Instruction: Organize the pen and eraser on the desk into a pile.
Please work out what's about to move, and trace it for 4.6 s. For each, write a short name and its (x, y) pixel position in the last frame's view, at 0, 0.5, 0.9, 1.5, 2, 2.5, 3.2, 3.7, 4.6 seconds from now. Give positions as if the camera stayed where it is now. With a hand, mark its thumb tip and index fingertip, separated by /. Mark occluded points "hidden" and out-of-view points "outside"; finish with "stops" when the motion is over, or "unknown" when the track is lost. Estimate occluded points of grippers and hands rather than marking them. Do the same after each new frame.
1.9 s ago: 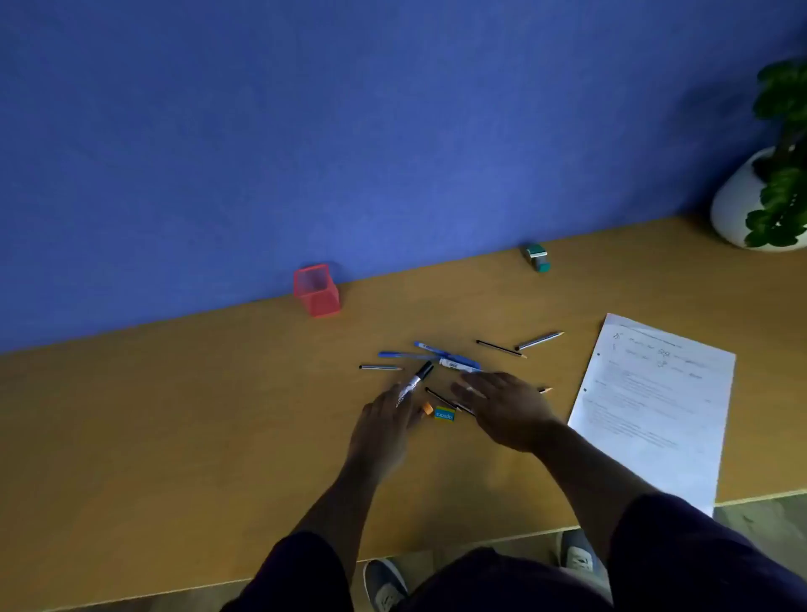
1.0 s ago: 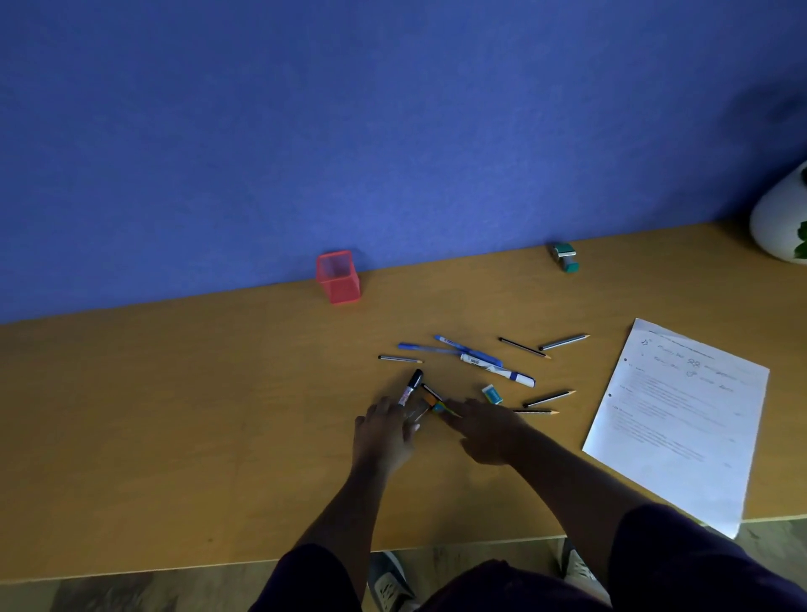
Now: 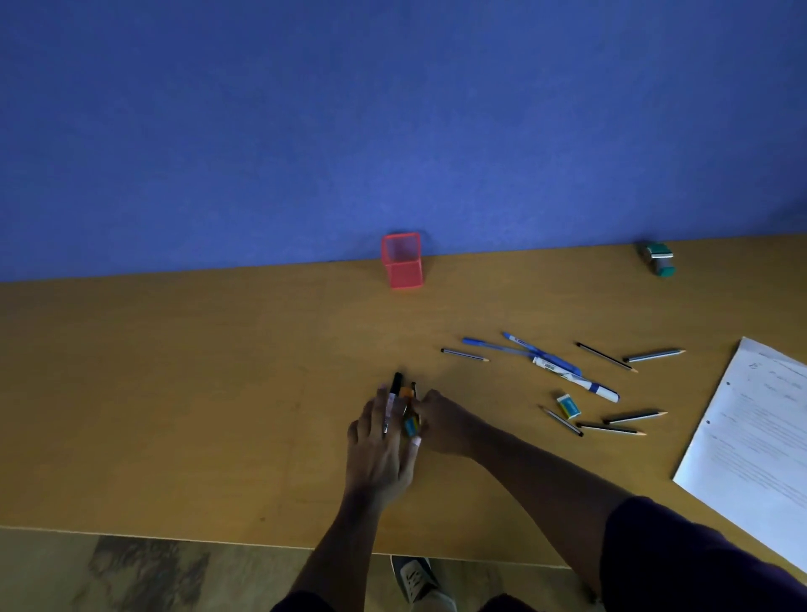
white marker with black cap: (392, 401) (369, 381) (366, 374) (353, 396) stops
clear lead case with orange cap: (403, 404) (384, 388) (379, 383) (377, 396) stops
yellow-green and blue eraser: (411, 427) hidden hidden hidden (378, 429) (378, 429) (378, 429) (367, 427) (355, 428)
teal and white eraser: (567, 406) (567, 406) (567, 406) (567, 406) (563, 407) (559, 407) hidden hidden (383, 445)
translucent blue pen: (494, 347) (473, 341) (426, 359) (401, 384) stops
short black striped pencil: (415, 395) (395, 395) stops
short black striped pencil: (464, 355) (459, 353) (415, 349) (388, 357) stops
black and silver pencil: (636, 416) (636, 416) (636, 416) (636, 416) (636, 416) (636, 416) (636, 416) (636, 416) (610, 419)
left hand: (415, 433)/(399, 396) (391, 422)/(385, 386) (388, 417)/(379, 384) (397, 421)/(381, 386) (440, 435)/(437, 397) (514, 465)/(525, 436) (471, 450)/(465, 423) (399, 476)/(401, 452) (580, 446)/(600, 417)
right hand: (417, 430)/(410, 411) (484, 364)/(471, 336) (429, 364)/(424, 348) (446, 379)/(437, 370) (542, 414)/(548, 381) (552, 410)/(548, 393) (467, 426)/(465, 421) (449, 464)/(416, 428) (622, 430)/(610, 397)

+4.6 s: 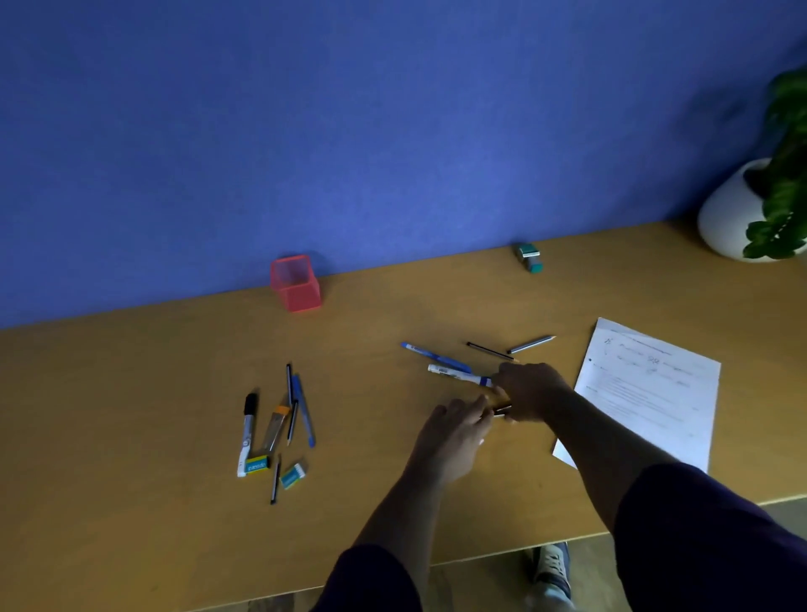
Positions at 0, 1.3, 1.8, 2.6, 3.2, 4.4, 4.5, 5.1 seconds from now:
translucent blue pen: (304, 410) (304, 410) (294, 393) (284, 407) stops
bright blue pen: (438, 357) (438, 357) (438, 357) (431, 354) (408, 380) (293, 395) (292, 381) (292, 401)
white marker with blue cap: (463, 376) (463, 376) (463, 376) (428, 381) (368, 384) (267, 380) (266, 382) (268, 393)
black and silver pencil: (498, 415) (377, 459) (345, 459) (291, 459) stops
black and silver pencil: (502, 409) (366, 442) hidden hidden hidden hidden hidden hidden
left hand: (473, 439)/(488, 409) (345, 441)/(354, 426) (320, 460)/(322, 412) (439, 431)/(444, 388) (400, 420)/(392, 409) (288, 428)/(287, 391) (301, 425)/(304, 393) (444, 404)/(462, 361)
right hand: (507, 417)/(495, 389) (359, 427)/(363, 422) (323, 427)/(318, 420) (454, 384)/(440, 360) (418, 394)/(413, 386) (323, 431)/(287, 412) (332, 415)/(308, 405) (496, 376)/(496, 335)

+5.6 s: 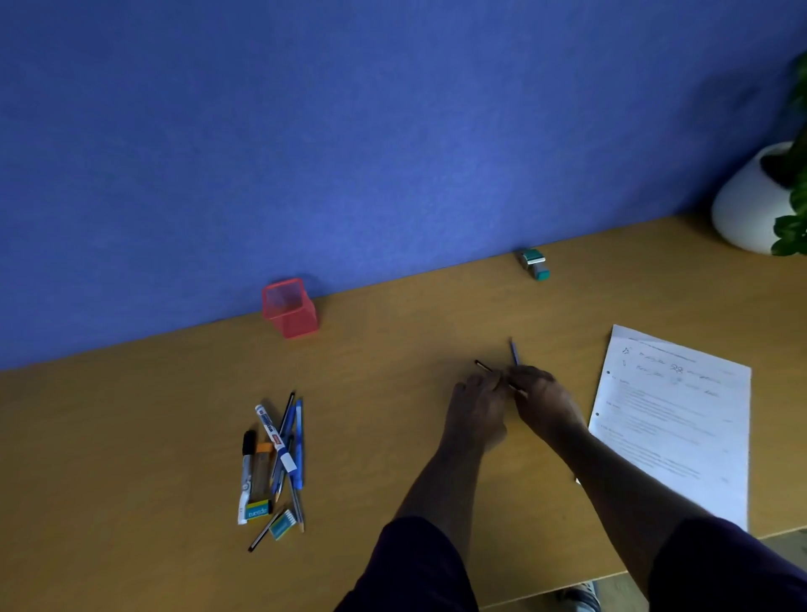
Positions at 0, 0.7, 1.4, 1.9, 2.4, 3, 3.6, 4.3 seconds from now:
thin black pencil: (501, 377) (456, 441) (340, 417) (326, 414) (296, 406) hidden hidden hidden
silver striped pencil: (516, 357) (442, 405) (365, 455) (342, 465) (314, 447) (305, 447) stops
left hand: (492, 418)/(507, 380) (438, 412)/(434, 406) (353, 426)/(352, 427) (330, 431)/(326, 418) (304, 429)/(295, 418) (277, 437)/(281, 436) (297, 447)/(298, 446) (394, 414)/(388, 422)
right hand: (522, 392)/(505, 378) (445, 446)/(445, 430) (363, 436)/(365, 431) (343, 450)/(340, 444) (326, 475)/(312, 438) (319, 488)/(301, 444) (337, 491)/(310, 462) (408, 422)/(413, 420)

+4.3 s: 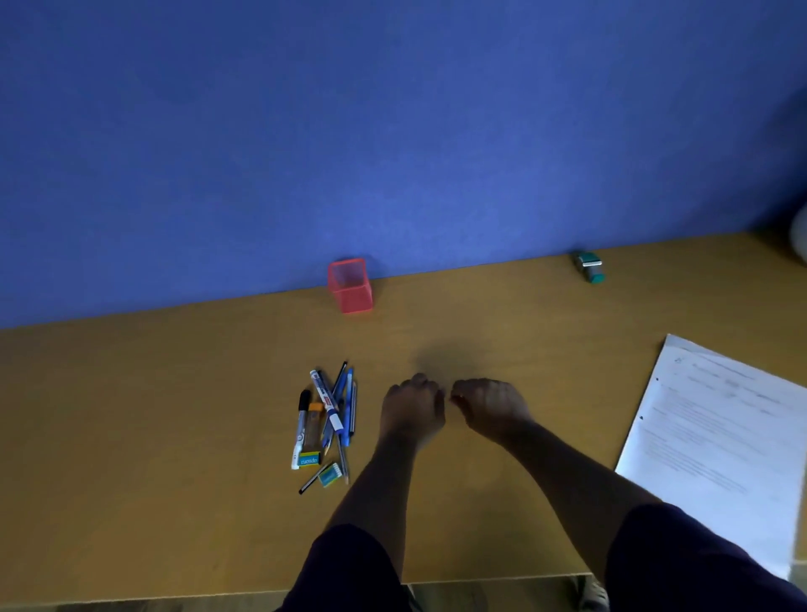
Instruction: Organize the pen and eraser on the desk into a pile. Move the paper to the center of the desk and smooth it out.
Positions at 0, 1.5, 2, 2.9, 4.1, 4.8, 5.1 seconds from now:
white printed paper sheets: (719, 442) (737, 439) (696, 418) (506, 388) (497, 394) stops
left hand: (441, 390)/(434, 397) (639, 468)/(649, 428) (623, 445)/(620, 400) (437, 394)/(439, 378) (450, 442)/(438, 398) (448, 446)/(438, 405) (447, 446)/(438, 405)
right hand: (454, 398)/(458, 398) (708, 437)/(800, 460) (691, 428)/(734, 422) (544, 397)/(552, 360) (532, 422)/(533, 383) (532, 426)/(529, 380) (535, 422)/(539, 380)

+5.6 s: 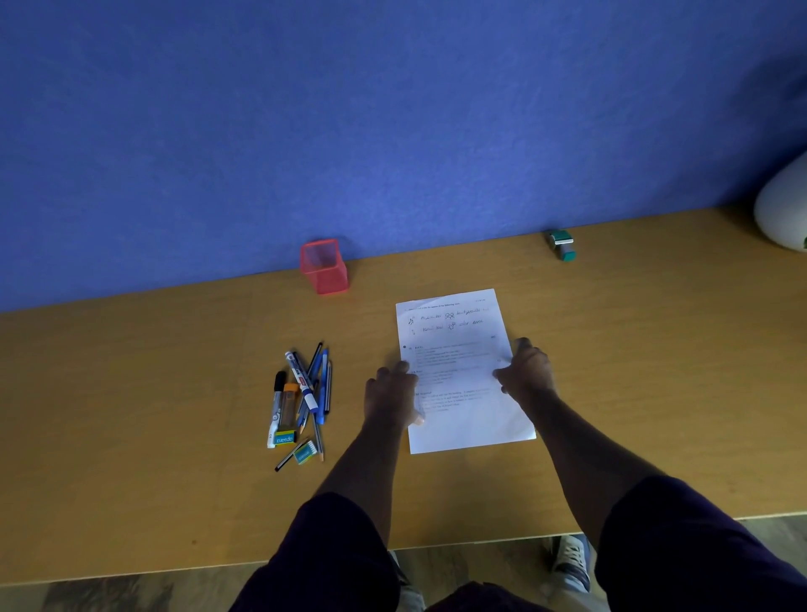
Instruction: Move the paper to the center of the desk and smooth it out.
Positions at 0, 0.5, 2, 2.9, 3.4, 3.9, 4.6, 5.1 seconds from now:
white printed paper sheets: (459, 370) (454, 369) (414, 371) (463, 374) (461, 365) (460, 374) stops
left hand: (418, 422)/(411, 383) (418, 422)/(412, 385) (414, 363)/(414, 355) (436, 399)/(433, 366) (450, 430)/(429, 375) (442, 424)/(431, 369) (444, 441)/(431, 367) (461, 401)/(439, 356)
right hand: (508, 374)/(518, 352) (486, 357)/(500, 359) (453, 358)/(440, 356) (511, 368)/(524, 360) (501, 333)/(519, 318) (494, 378)/(497, 333) (494, 400)/(499, 347) (498, 390)/(495, 343)

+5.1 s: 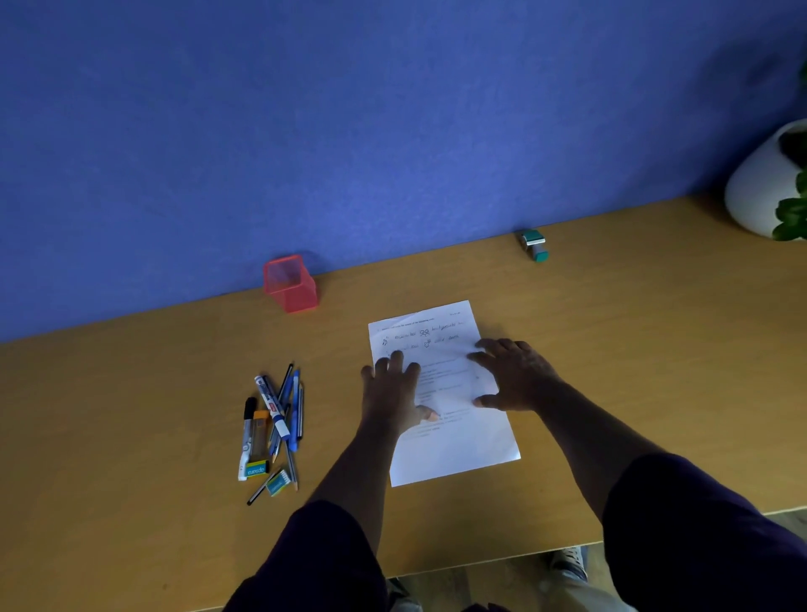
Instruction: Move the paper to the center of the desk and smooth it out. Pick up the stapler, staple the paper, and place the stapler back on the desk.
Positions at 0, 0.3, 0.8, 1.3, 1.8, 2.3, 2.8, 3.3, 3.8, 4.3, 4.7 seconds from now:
small teal stapler: (535, 245) (535, 245) (535, 245) (536, 239) (536, 251) (502, 319) (467, 386) (472, 414) (491, 404) (495, 413) (487, 418)
left hand: (436, 417)/(412, 371) (441, 416)/(417, 363) (501, 322)/(497, 294) (536, 283)/(529, 250) (538, 287)/(541, 258) (499, 330)/(504, 322) (465, 400)/(468, 395) (472, 433)/(467, 426) (463, 469)/(447, 405) (464, 467)/(448, 403) (474, 454)/(457, 411)
right hand: (473, 403)/(468, 353) (474, 402)/(468, 353) (514, 309)/(519, 281) (537, 280)/(535, 248) (546, 265)/(538, 257) (518, 324)/(514, 319) (470, 389)/(473, 377) (467, 419)/(473, 418) (487, 399)/(502, 404) (487, 408)/(502, 414) (482, 411)/(496, 416)

